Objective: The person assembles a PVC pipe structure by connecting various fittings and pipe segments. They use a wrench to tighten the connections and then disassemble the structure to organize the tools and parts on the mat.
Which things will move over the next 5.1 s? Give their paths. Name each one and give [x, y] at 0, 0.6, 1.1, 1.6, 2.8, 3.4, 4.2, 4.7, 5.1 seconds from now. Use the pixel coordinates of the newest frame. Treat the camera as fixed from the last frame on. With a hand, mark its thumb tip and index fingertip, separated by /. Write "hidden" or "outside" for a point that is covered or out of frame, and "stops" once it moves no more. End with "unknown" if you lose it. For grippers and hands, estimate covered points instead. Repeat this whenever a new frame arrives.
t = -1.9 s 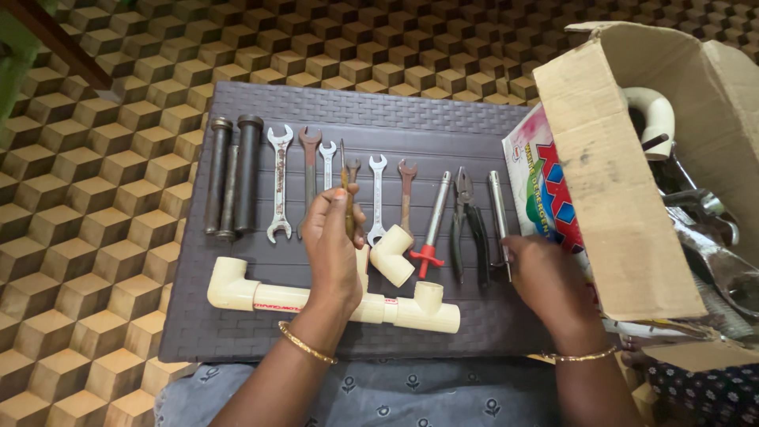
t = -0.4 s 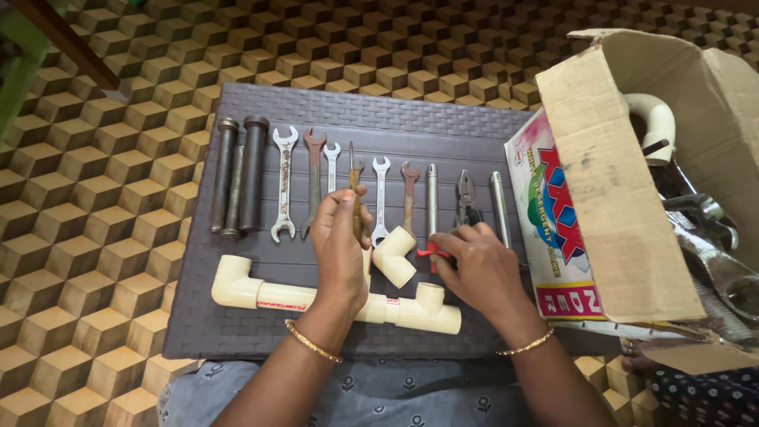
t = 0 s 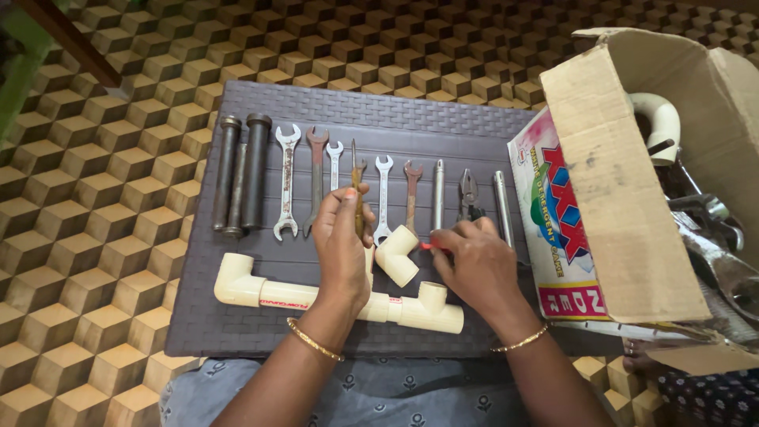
yellow-handled screwdriver: [357, 190] [356, 187] [357, 187] [356, 189] [358, 186] [325, 173] [296, 167] [378, 187] [375, 186]
left hand: [350, 192]/[367, 191] [349, 190]/[365, 190] [349, 191]/[368, 190] [349, 191]/[367, 192] [362, 191]/[372, 189] [326, 173]/[338, 177] [306, 169]/[311, 170] [391, 195]/[392, 199] [388, 194]/[388, 197]
right hand: [435, 251]/[435, 241] [467, 231]/[460, 220] [432, 253]/[432, 236] [435, 255]/[432, 238] [461, 276]/[471, 233] [478, 260]/[493, 232] [506, 250]/[505, 240] [504, 245]/[508, 235] [505, 234]/[501, 225]

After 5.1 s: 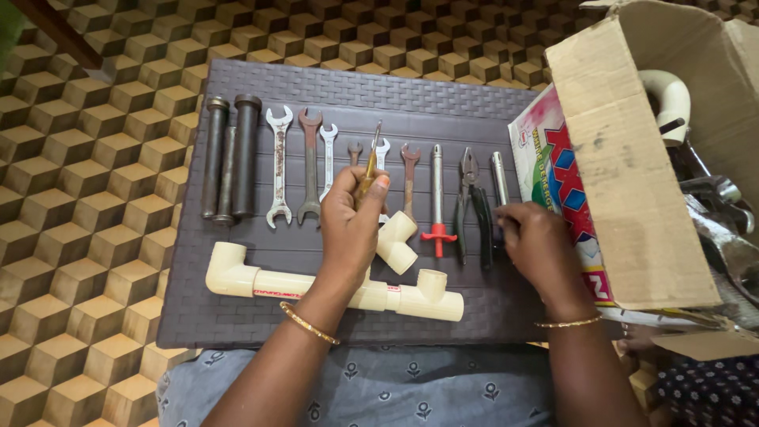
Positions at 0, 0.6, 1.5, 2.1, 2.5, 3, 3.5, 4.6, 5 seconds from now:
yellow-handled screwdriver: [370, 171] [359, 168] [363, 168] [371, 206] [429, 217] outside hidden hidden hidden
left hand: [384, 180]/[385, 182] [375, 177]/[376, 176] [379, 177]/[380, 177] [368, 183]/[383, 180] [430, 209]/[433, 194] [400, 185]/[415, 191] [387, 180]/[402, 189] [321, 164]/[341, 179] [313, 152]/[334, 168]
right hand: [505, 218]/[501, 209] [513, 226]/[508, 217] [487, 224]/[486, 210] [485, 215]/[486, 199] [445, 254]/[443, 218] [748, 290]/outside outside outside [718, 173]/[720, 176]

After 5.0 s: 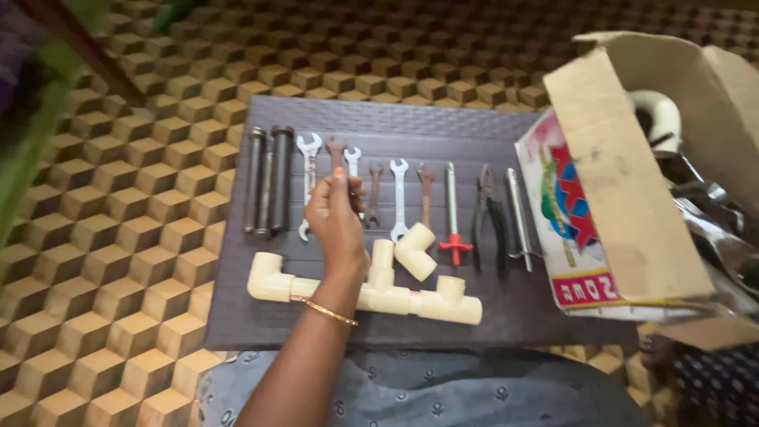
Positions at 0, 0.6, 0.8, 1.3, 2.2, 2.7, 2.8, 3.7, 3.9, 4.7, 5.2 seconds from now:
all-steel gas lighter: [519, 219] [519, 219] [519, 219] [519, 219] [519, 219] [519, 219] [519, 219] [517, 202] [516, 202] [516, 199] [516, 193]
shiny rust-spotted open-end wrench: hidden hidden hidden hidden [434, 213] [422, 206] [401, 202] [372, 199] [372, 197] [371, 198] [398, 205]
left hand: [338, 173]/[357, 186] [344, 174]/[362, 188] [348, 176]/[365, 188] [358, 172]/[374, 183] [412, 193]/[425, 177] [412, 196]/[429, 188] [390, 190]/[408, 184] [371, 200]/[379, 177] [369, 198]/[379, 178] [370, 201]/[379, 177] [391, 204]/[409, 190]
right hand: [710, 185]/[713, 187] [699, 204]/[707, 206] [692, 207]/[700, 207] [669, 209]/[680, 209] [459, 269]/[463, 267] [482, 246]/[494, 239] [519, 223]/[523, 217] [521, 227]/[520, 221] [516, 228]/[519, 216] [515, 229]/[520, 212] [518, 218]/[525, 191]

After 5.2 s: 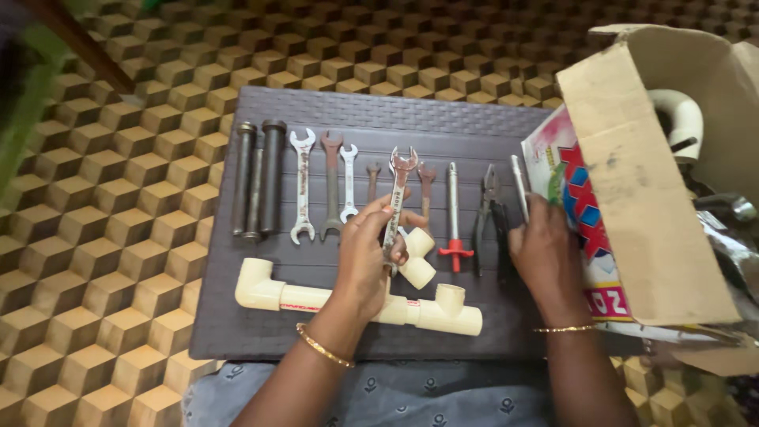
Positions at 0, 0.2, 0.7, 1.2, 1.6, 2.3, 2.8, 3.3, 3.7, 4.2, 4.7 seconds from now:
all-steel gas lighter: [523, 197] [507, 198] [469, 219] [515, 229] [536, 217] [519, 320] [518, 228] [507, 214] [505, 214] [496, 225] [512, 230]
shiny rust-spotted open-end wrench: [395, 210] [412, 213] [423, 217] [421, 218] [428, 229] [451, 232] [452, 239] [453, 236] [455, 237] [456, 242] [449, 236]
left hand: [387, 210]/[408, 194] [403, 216]/[424, 207] [414, 225]/[434, 210] [425, 226]/[437, 219] [462, 249]/[450, 240] [465, 252]/[462, 242] [443, 245]/[467, 239] [444, 243]/[465, 244] [445, 245]/[468, 243] [445, 249]/[470, 246] [439, 244]/[465, 242]
right hand: [524, 224]/[532, 195] [516, 224]/[519, 188] [488, 250]/[477, 218] [521, 239]/[507, 214] [530, 233]/[525, 205] [503, 275]/[475, 228] [510, 241]/[518, 199] [496, 240]/[488, 208] [498, 238]/[489, 215] [493, 250]/[481, 226] [502, 254]/[530, 221]

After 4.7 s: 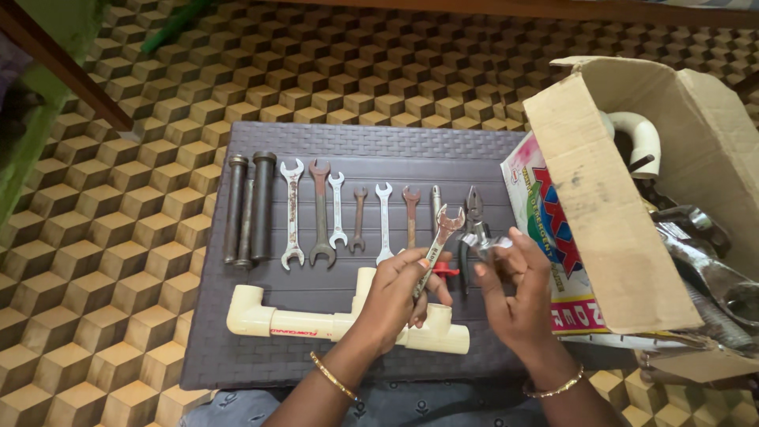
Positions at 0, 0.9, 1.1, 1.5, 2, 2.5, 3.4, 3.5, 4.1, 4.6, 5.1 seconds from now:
all-steel gas lighter: [489, 246] [485, 253] [480, 257] [481, 253] [471, 267] [477, 256] [482, 252] [502, 248] [487, 255] [482, 256] [488, 249]
left hand: [423, 262]/[448, 259] [425, 263]/[451, 261] [426, 262]/[452, 261] [426, 265]/[453, 261] [424, 262]/[450, 263] [423, 262]/[451, 261] [425, 263]/[445, 269] [425, 259]/[444, 273] [440, 270]/[441, 258] stops
right hand: [481, 269]/[505, 236] [478, 266]/[492, 237] [475, 267]/[481, 243] [475, 262]/[482, 241] [470, 271]/[472, 248] [472, 267]/[475, 243] [476, 263]/[483, 242] [490, 258]/[502, 234] [479, 264]/[488, 245] [478, 266]/[483, 243] [482, 260]/[485, 238]

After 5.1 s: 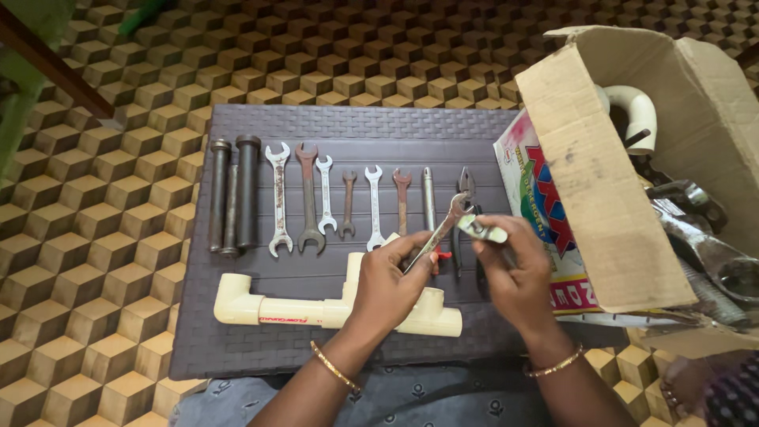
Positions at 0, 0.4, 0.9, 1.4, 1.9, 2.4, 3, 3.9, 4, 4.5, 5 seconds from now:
all-steel gas lighter: [483, 231] [474, 239] [485, 232] [476, 237] [460, 251] [465, 246] [477, 238] [499, 227] [510, 236] [500, 218] [498, 224]
shiny rust-spotted open-end wrench: [432, 242] [430, 241] [431, 241] [432, 241] [428, 238] [429, 239] [432, 243] [414, 230] [400, 227] [373, 223] [366, 227]
left hand: [432, 255]/[435, 233] [430, 256]/[434, 235] [432, 255]/[434, 236] [432, 255]/[435, 238] [428, 253]/[436, 235] [428, 255]/[433, 238] [432, 257]/[434, 241] [406, 240]/[419, 225] [396, 232]/[406, 217] [375, 211]/[400, 218] [354, 210]/[395, 210]
right hand: [476, 242]/[479, 220] [471, 248]/[473, 226] [479, 243]/[486, 221] [474, 241]/[478, 222] [456, 259]/[457, 236] [460, 253]/[463, 231] [469, 247]/[474, 225] [489, 233]/[500, 213] [497, 239]/[511, 221] [504, 246]/[492, 243] [520, 267]/[509, 263]

